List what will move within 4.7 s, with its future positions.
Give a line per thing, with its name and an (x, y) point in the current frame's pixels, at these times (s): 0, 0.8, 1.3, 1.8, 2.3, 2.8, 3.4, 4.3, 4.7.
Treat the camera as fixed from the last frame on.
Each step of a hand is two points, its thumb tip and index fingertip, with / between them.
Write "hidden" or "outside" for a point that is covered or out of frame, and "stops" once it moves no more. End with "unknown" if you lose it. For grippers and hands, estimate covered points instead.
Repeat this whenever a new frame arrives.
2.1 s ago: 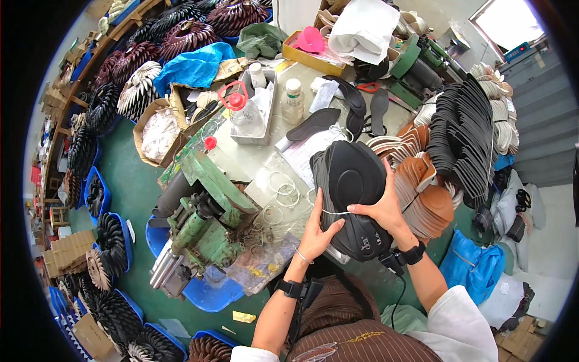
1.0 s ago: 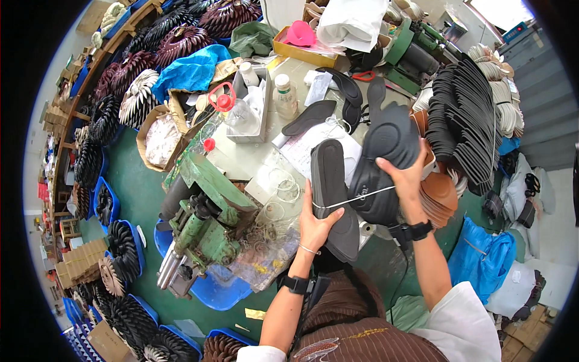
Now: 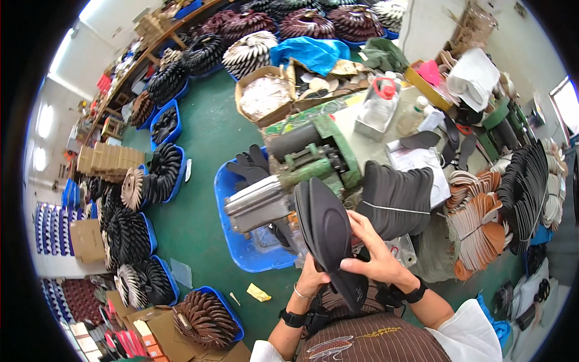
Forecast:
handful of black insoles: (327, 233) (233, 255) (201, 269) (220, 265) (234, 251) (229, 255) (231, 257) (238, 259) (239, 256)
left hand: (330, 276)/(332, 235) (223, 273)/(228, 250) (188, 280)/(207, 258) (214, 281)/(226, 261) (246, 267)/(234, 248) (225, 266)/(237, 251) (240, 272)/(243, 252) (235, 261)/(246, 248) (238, 258)/(248, 247)
right hand: (339, 270)/(345, 214) (261, 260)/(269, 237) (285, 234)/(288, 219) (282, 248)/(282, 236) (247, 264)/(253, 254) (280, 239)/(284, 227) (270, 251)/(276, 258) (283, 234)/(291, 240) (279, 243)/(282, 238)

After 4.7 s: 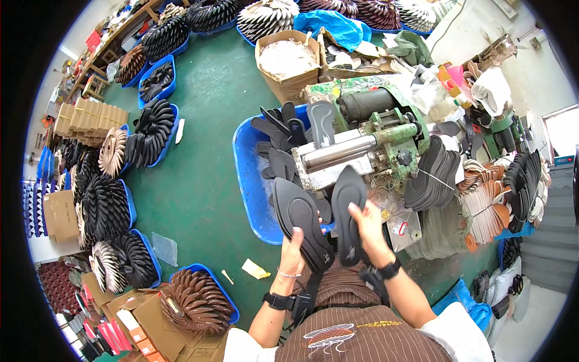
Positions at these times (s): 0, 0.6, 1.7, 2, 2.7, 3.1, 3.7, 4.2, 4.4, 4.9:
handful of black insoles: hidden hidden hidden hidden hidden hidden hidden (446, 163) (444, 163) (476, 171)
left hand: (304, 225)/(309, 211) (305, 222)/(305, 215) (272, 211)/(256, 201) (252, 178)/(242, 169) (401, 232)/(390, 203) (418, 197)/(416, 168) (425, 194)/(433, 172) (424, 185)/(429, 167) (423, 187)/(430, 172) (453, 170)/(440, 154)
right hand: (347, 206)/(346, 201) (323, 213)/(324, 207) (351, 235)/(348, 237) (395, 254)/(394, 252) (448, 199)/(452, 199) (439, 191)/(440, 190) (442, 191)/(455, 184) (436, 171)/(460, 159) (435, 170)/(457, 158) (489, 184)/(478, 167)

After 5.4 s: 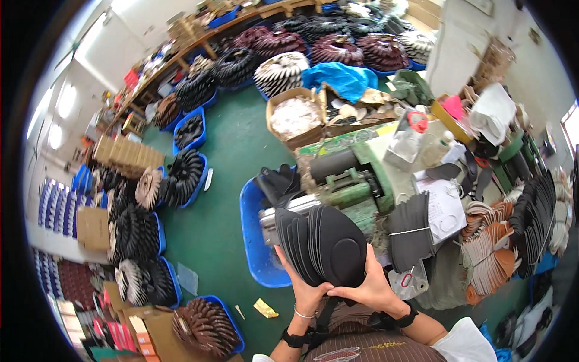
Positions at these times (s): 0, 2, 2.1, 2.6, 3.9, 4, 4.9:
handful of black insoles: (323, 246) (251, 267) (252, 267) (251, 255) (258, 265) (260, 264) (261, 272)
left hand: (337, 287)/(277, 248) (242, 282)/(234, 265) (243, 281)/(234, 264) (258, 276)/(226, 260) (263, 278)/(247, 262) (265, 280)/(249, 262) (247, 284)/(255, 268)
right hand: (330, 293)/(353, 241) (308, 262)/(312, 252) (308, 257)/(311, 251) (262, 282)/(278, 252) (271, 279)/(280, 261) (267, 290)/(279, 265) (304, 265)/(306, 257)

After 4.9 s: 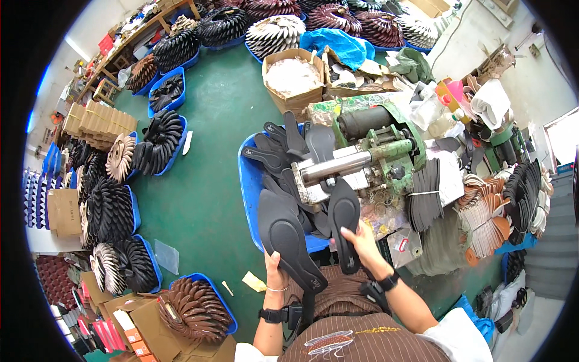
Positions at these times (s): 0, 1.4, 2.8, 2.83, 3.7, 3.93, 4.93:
left hand: (275, 254)/(275, 233) (269, 257)/(291, 231) (294, 254)/(293, 233) (296, 254)/(295, 233) (309, 248)/(299, 229) (304, 249)/(301, 233) (293, 236)/(298, 226)
right hand: (342, 224)/(341, 215) (344, 214)/(346, 200) (340, 219)/(340, 211) (340, 210)/(340, 206) (334, 215)/(335, 211) (347, 212)/(349, 212) (325, 232)/(328, 235)

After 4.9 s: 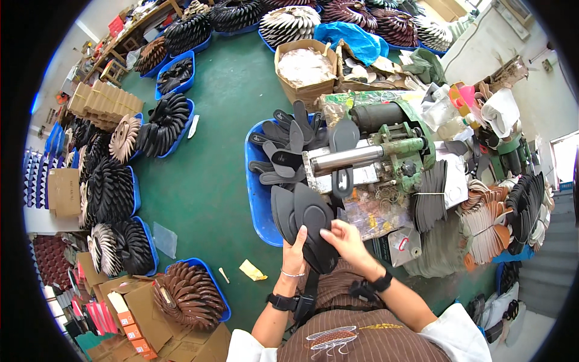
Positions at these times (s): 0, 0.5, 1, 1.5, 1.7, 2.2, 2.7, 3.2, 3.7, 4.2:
string-tied bundle of black insoles: (430, 195) (430, 195) (430, 195) (430, 195) (430, 195) (432, 194) (436, 181) (427, 190) (419, 193) (418, 199)
handful of black insoles: (301, 222) (291, 220) (291, 227) hidden hidden hidden hidden hidden hidden hidden
handful of black insoles: hidden hidden hidden hidden hidden hidden hidden (431, 180) (459, 187) (473, 217)
left hand: (298, 227)/(303, 217) (311, 227)/(304, 217) (304, 224)/(307, 223) (327, 230)/(316, 213) (362, 279)/(367, 259) outside/(483, 356) (429, 210)/(429, 186) (412, 215)/(411, 197) (416, 215)/(421, 197) (454, 224)/(442, 187)
right hand: (330, 225)/(333, 228) (338, 226)/(342, 225) (346, 219)/(347, 219) (350, 208)/(353, 205) (348, 209)/(347, 208) (431, 209)/(449, 204) (416, 189)/(441, 173) (418, 189)/(443, 173) (466, 184)/(481, 191) (492, 228)/(482, 212)

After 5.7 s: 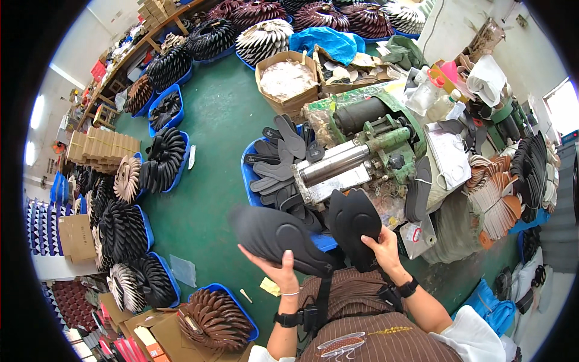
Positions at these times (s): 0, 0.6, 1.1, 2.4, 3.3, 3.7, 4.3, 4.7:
handful of black insoles: (282, 240) (271, 248) (293, 229) (277, 240) (303, 224) (300, 227) (275, 243) (295, 235)
left hand: (289, 252)/(241, 245) (265, 257)/(238, 247) (309, 246)/(262, 236) (275, 248)/(261, 235) (314, 246)/(283, 228) (310, 247)/(287, 230) (270, 265)/(295, 239) (295, 252)/(307, 235)
right hand: (360, 235)/(360, 220) (353, 206)/(352, 192) (319, 254)/(330, 226) (356, 214)/(360, 199) (323, 248)/(336, 214) (338, 242)/(342, 225) (359, 223)/(368, 196) (358, 214)/(359, 197)

